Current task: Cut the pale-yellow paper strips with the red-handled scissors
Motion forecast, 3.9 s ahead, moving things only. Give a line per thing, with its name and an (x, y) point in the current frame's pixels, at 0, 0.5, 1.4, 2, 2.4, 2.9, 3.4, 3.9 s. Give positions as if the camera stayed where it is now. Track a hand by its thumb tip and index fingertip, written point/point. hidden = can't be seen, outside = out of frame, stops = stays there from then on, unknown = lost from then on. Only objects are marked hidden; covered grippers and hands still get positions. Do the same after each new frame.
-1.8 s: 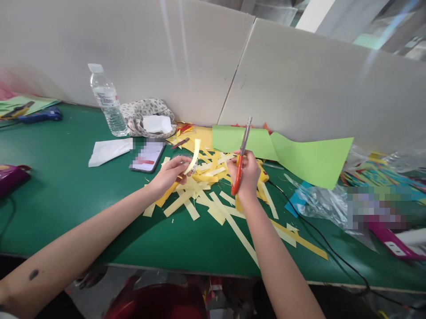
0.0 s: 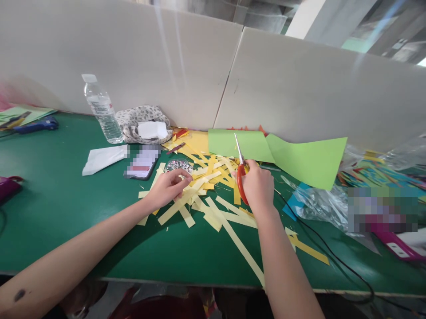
red-handled scissors: (242, 168) (240, 165) (220, 173) (222, 166) (219, 164) (216, 165) (228, 166) (232, 164)
golden-yellow paper strip: hidden hidden (209, 208) (195, 187) (191, 180) (190, 178) (199, 170) (201, 175)
left hand: (191, 179)/(191, 181) (193, 182)/(193, 180) (179, 167)/(188, 167) (201, 195)/(201, 177) (197, 184)/(194, 167) (197, 189)/(194, 171) (190, 180)/(192, 170) (191, 179)/(196, 166)
right hand: (242, 169)/(243, 165) (225, 167)/(233, 161) (206, 188)/(209, 176) (202, 174)/(210, 165) (204, 171)/(208, 163) (200, 176)/(203, 163) (211, 168)/(215, 159) (214, 163)/(219, 158)

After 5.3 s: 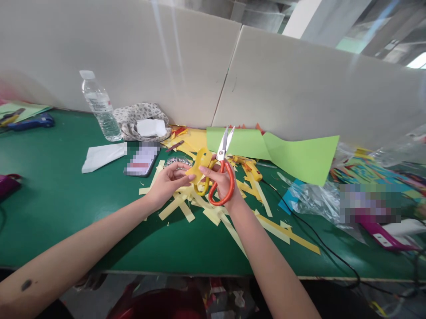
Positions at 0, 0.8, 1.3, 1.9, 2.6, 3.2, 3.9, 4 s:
left hand: (195, 176)/(191, 170) (198, 179)/(198, 182) (193, 173)/(191, 175) (192, 173)/(191, 171) (194, 181)/(197, 179) (196, 179)/(185, 176) stops
right hand: (202, 166)/(209, 159) (201, 168)/(211, 161) (196, 173)/(207, 163) (196, 173)/(207, 164) (200, 169)/(210, 162) (200, 167)/(210, 162) (195, 172)/(204, 163) (196, 172)/(204, 163)

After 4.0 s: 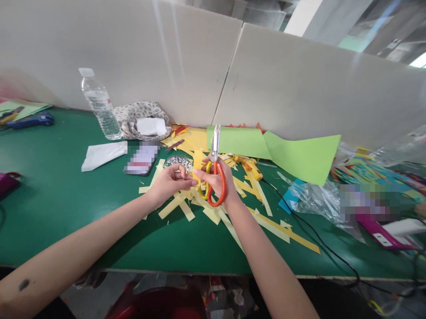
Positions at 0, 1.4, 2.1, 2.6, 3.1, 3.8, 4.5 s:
red-handled scissors: (214, 165) (214, 164) (215, 164) (214, 164) (213, 164) (203, 171) (205, 170)
golden-yellow paper strip: (198, 164) (196, 164) (195, 164) (196, 164) (194, 165) (187, 181) (187, 177)
left hand: (196, 183)/(183, 177) (194, 181)/(182, 176) (195, 182)/(182, 176) (195, 180)/(182, 176) (195, 182)/(184, 176) (182, 162)/(167, 165) (178, 157)/(176, 156)
right hand: (196, 171)/(204, 162) (195, 173)/(203, 162) (195, 173)/(203, 162) (195, 173)/(203, 163) (195, 174)/(203, 163) (190, 185)/(194, 173) (191, 184)/(196, 171)

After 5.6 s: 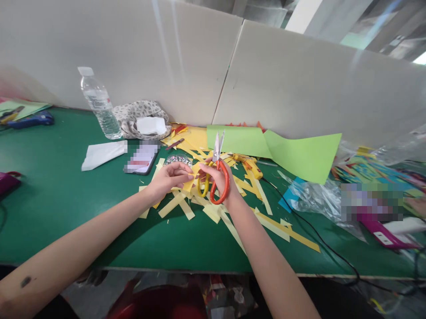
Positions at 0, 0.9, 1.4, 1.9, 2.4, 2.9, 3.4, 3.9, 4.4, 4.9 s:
red-handled scissors: (216, 166) (216, 163) (215, 163) (195, 170) (192, 173) (193, 172) (193, 171) (192, 171) (194, 172) (203, 167)
golden-yellow paper strip: (192, 177) (193, 183) (190, 178) (180, 163) (181, 168) (182, 166) stops
left hand: (194, 177)/(190, 173) (194, 178)/(194, 176) (191, 170)/(190, 170) (177, 156)/(178, 157) (179, 159)/(178, 159) (179, 159)/(180, 160) (179, 159)/(181, 160) (179, 158)/(180, 158) (183, 162)/(184, 165) (184, 162)/(183, 165)
right hand: (201, 163)/(206, 162) (197, 170)/(206, 161) (197, 168)/(204, 160) (182, 180)/(192, 163) (178, 183)/(188, 166) (179, 182)/(191, 169) (180, 181)/(192, 171) (180, 181)/(192, 171) (180, 180)/(192, 168) (187, 174)/(196, 166)

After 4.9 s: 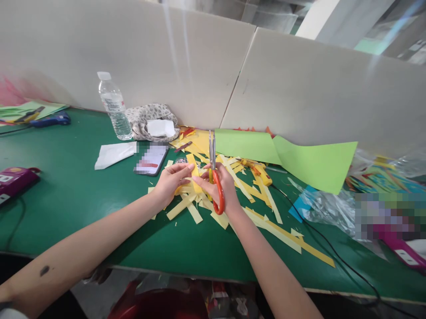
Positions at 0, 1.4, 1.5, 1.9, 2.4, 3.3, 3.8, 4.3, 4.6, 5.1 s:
red-handled scissors: (213, 171) (201, 176) (201, 176) (202, 176) (203, 176) (206, 173) (202, 175) (202, 175) (202, 174) (210, 172)
golden-yellow paper strip: (194, 171) (190, 171) (191, 171) (191, 170) (192, 170) (189, 163) (193, 174) (194, 175) (194, 174) (189, 161)
left hand: (194, 166)/(193, 168) (189, 163)/(186, 161) (189, 162)/(186, 162) (188, 163)/(188, 162) (188, 163)/(186, 163) (190, 163)/(188, 165) (189, 165)/(186, 165) (192, 165)/(190, 167) stops
right hand: (197, 177)/(205, 170) (188, 183)/(199, 172) (188, 184)/(200, 172) (188, 186)/(202, 175) (188, 187)/(203, 176) (191, 181)/(204, 172) (189, 185)/(201, 172) (188, 186)/(203, 173) (189, 184)/(203, 173) (197, 177)/(207, 168)

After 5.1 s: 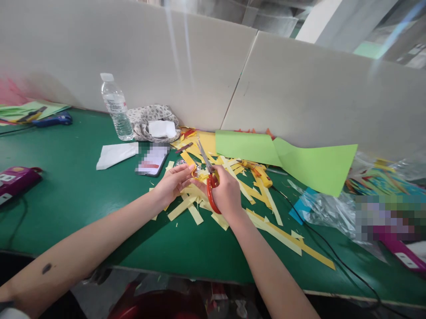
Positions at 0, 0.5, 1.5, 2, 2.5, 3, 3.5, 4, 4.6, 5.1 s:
red-handled scissors: (211, 173) (202, 175) (204, 177) (204, 176) (203, 177) (202, 177) (210, 177) (215, 174) (238, 168) (233, 169)
golden-yellow paper strip: (190, 162) (194, 175) (196, 175) (195, 171) (193, 172) (192, 172) (191, 167) (194, 171) (199, 168) (195, 168)
left hand: (194, 167)/(192, 167) (192, 167)/(188, 167) (194, 168)/(192, 169) (192, 164)/(191, 161) (188, 162)/(187, 161) (188, 162)/(186, 162) (188, 162)/(186, 161) (191, 163)/(188, 162) (196, 169)/(189, 168) (198, 170)/(193, 169)
right hand: (198, 178)/(208, 170) (192, 183)/(202, 172) (191, 186)/(203, 175) (192, 184)/(204, 175) (189, 187)/(202, 176) (188, 187)/(202, 177) (194, 182)/(203, 177) (198, 183)/(206, 174) (218, 167)/(228, 162) (212, 169)/(223, 163)

